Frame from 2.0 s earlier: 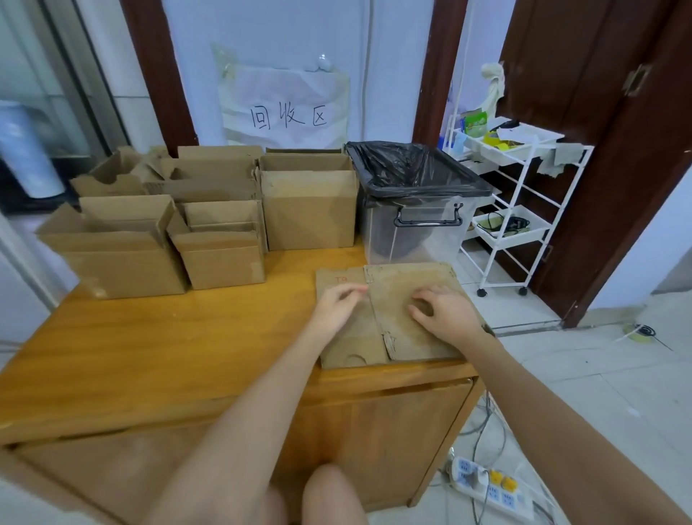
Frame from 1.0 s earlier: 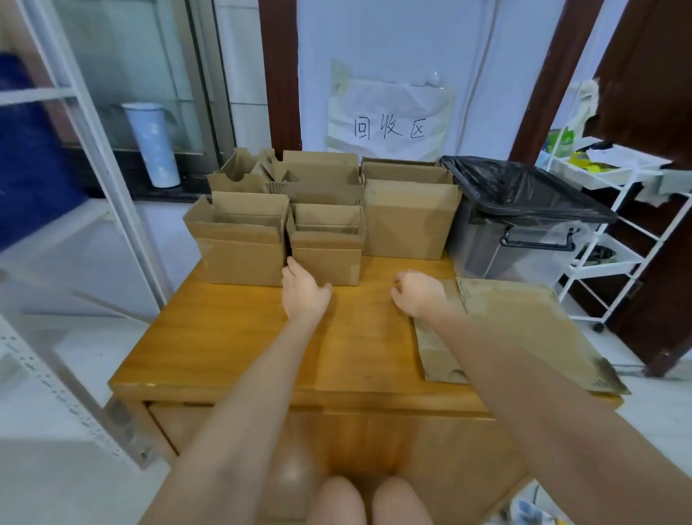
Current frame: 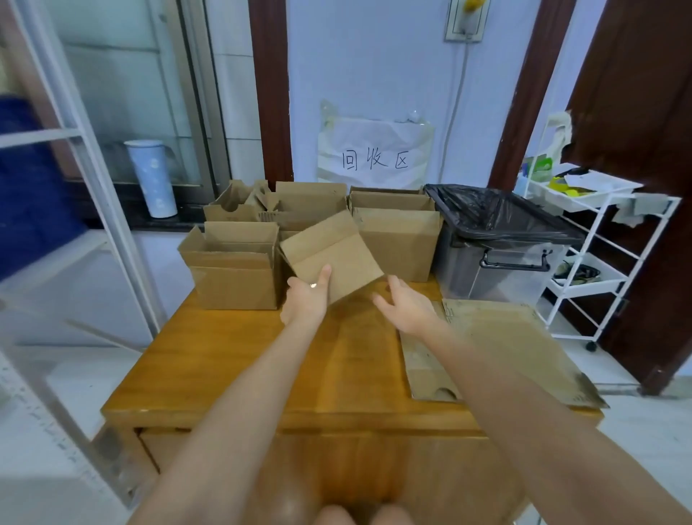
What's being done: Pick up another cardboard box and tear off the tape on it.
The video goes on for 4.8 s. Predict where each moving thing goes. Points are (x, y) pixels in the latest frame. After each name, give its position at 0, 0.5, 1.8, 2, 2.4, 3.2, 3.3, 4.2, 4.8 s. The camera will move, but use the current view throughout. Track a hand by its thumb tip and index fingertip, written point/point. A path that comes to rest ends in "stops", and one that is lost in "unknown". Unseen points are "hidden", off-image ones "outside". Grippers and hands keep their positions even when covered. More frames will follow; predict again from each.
small taped cardboard box: (331, 258) (359, 287) (341, 336) (342, 338) stops
left hand: (325, 265)/(301, 286) (336, 277)/(342, 319) (339, 355)/(338, 304) (342, 356)/(338, 306) (344, 347)/(341, 307) (342, 357)/(339, 313) (341, 358)/(338, 314) (353, 360)/(337, 314) (352, 345)/(337, 311)
right hand: (372, 291)/(386, 277) (362, 326)/(401, 245) (345, 332)/(352, 322) (351, 356)/(352, 320) (353, 346)/(349, 318) (360, 365)/(361, 325) (369, 388)/(368, 344) (356, 364)/(365, 337) (346, 352)/(353, 315)

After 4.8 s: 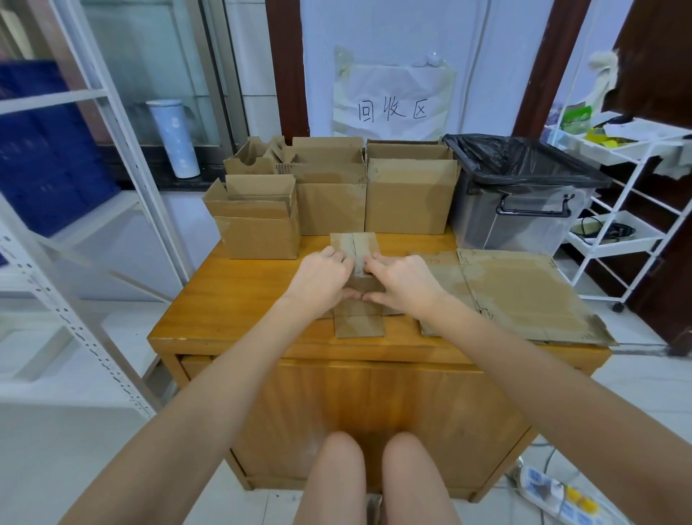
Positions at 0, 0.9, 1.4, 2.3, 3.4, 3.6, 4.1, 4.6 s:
left hand: (365, 284)/(352, 254) (362, 282)/(353, 259) (358, 268)/(348, 266) (357, 275)/(349, 264) (346, 270)/(347, 251) (333, 273)/(351, 257) (340, 273)/(356, 255) (341, 275)/(344, 269)
right hand: (360, 291)/(367, 258) (358, 283)/(366, 261) (358, 269)/(371, 270) (357, 263)/(368, 267) (358, 266)/(374, 269) (358, 266)/(376, 268) (370, 262)/(375, 268) (357, 268)/(373, 269)

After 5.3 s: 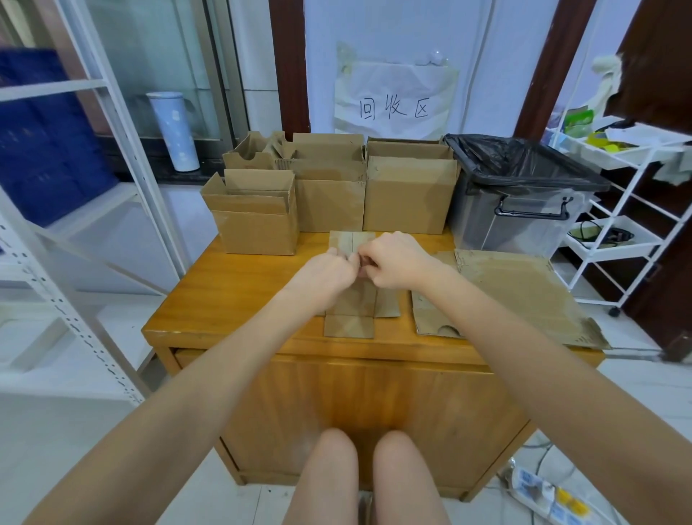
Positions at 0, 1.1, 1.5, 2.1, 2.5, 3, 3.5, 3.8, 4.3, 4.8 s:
left hand: (333, 273)/(351, 255) (309, 266)/(308, 269) (316, 241)/(322, 247) (350, 225)/(348, 224) (359, 275)/(356, 272) (367, 267)/(362, 259) stops
right hand: (363, 261)/(366, 266) (353, 269)/(367, 269) (353, 267)/(364, 269) (353, 264)/(375, 272) (362, 254)/(377, 268) (366, 278)/(381, 258) (375, 284)/(383, 274) (365, 294)/(381, 276) (378, 282)/(383, 276) (374, 289)/(382, 271)

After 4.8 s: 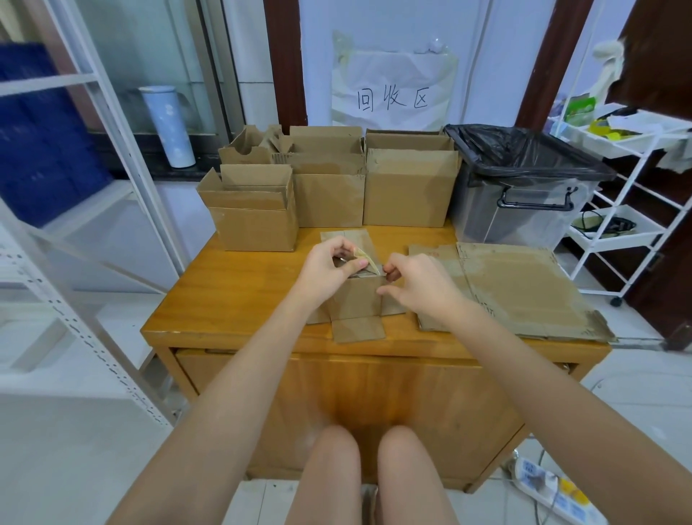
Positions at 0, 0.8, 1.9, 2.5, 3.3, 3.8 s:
left hand: (366, 260)/(360, 254) (365, 261)/(358, 256) (361, 251)/(353, 254) (352, 232)/(347, 236) stops
right hand: (375, 285)/(383, 266) (381, 284)/(391, 280) (382, 246)/(387, 246) (370, 221)/(373, 223) (365, 252)/(372, 248) (369, 236)/(361, 237)

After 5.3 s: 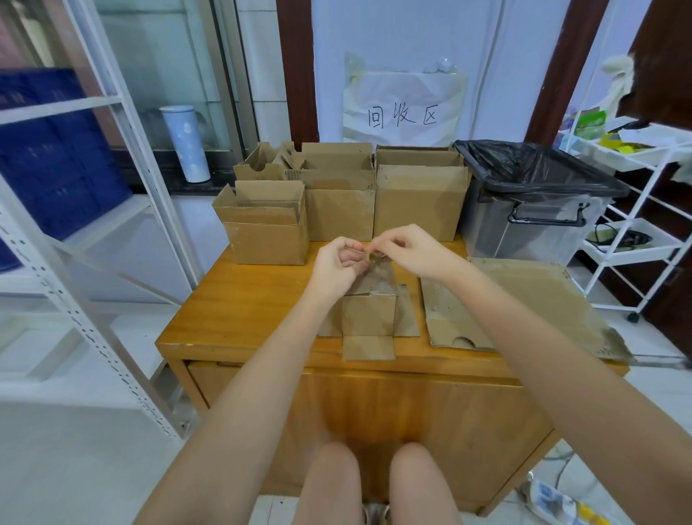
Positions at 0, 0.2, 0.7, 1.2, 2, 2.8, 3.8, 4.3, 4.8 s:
small taped cardboard box: (369, 302) (369, 302) (370, 301) (369, 303) (360, 311) (360, 304) (358, 302) (355, 303) (345, 310)
left hand: (368, 264)/(363, 252) (371, 263)/(365, 256) (363, 260)/(371, 253) (356, 251)/(358, 234) (380, 278)/(353, 240) (347, 278)/(357, 279) (372, 264)/(364, 251) (371, 266)/(362, 261) (358, 272)/(364, 265)
right hand: (371, 243)/(363, 253) (369, 260)/(375, 259) (368, 265)/(372, 255) (359, 278)/(369, 262) (354, 265)/(368, 270) (376, 250)/(387, 243) (389, 267)/(393, 268) (367, 262)/(374, 265) (380, 272)/(368, 269)

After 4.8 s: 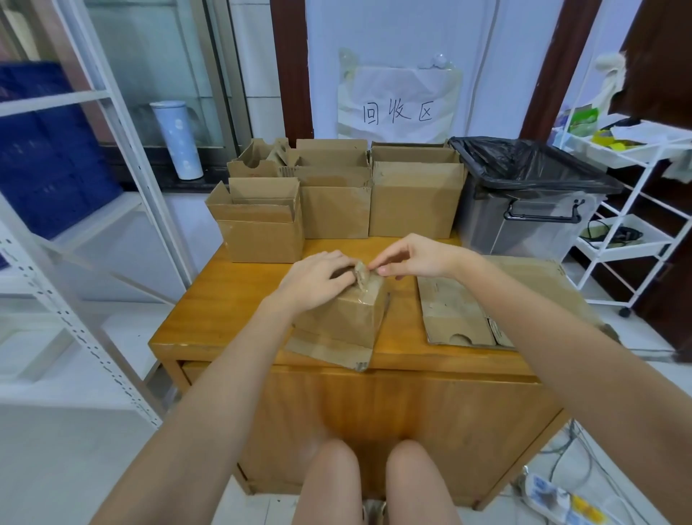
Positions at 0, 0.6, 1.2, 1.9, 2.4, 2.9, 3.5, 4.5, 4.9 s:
left hand: (354, 270)/(360, 263) (355, 276)/(362, 267) (355, 275)/(365, 269) (359, 263)/(362, 254) (361, 262)/(363, 253) stops
right hand: (376, 270)/(364, 267) (379, 278)/(377, 279) (390, 284)/(379, 278) (410, 253)/(402, 253) (394, 261)/(394, 240) (366, 280)/(364, 248) (389, 282)/(377, 255) (406, 272)/(392, 261) (390, 260)/(392, 248)

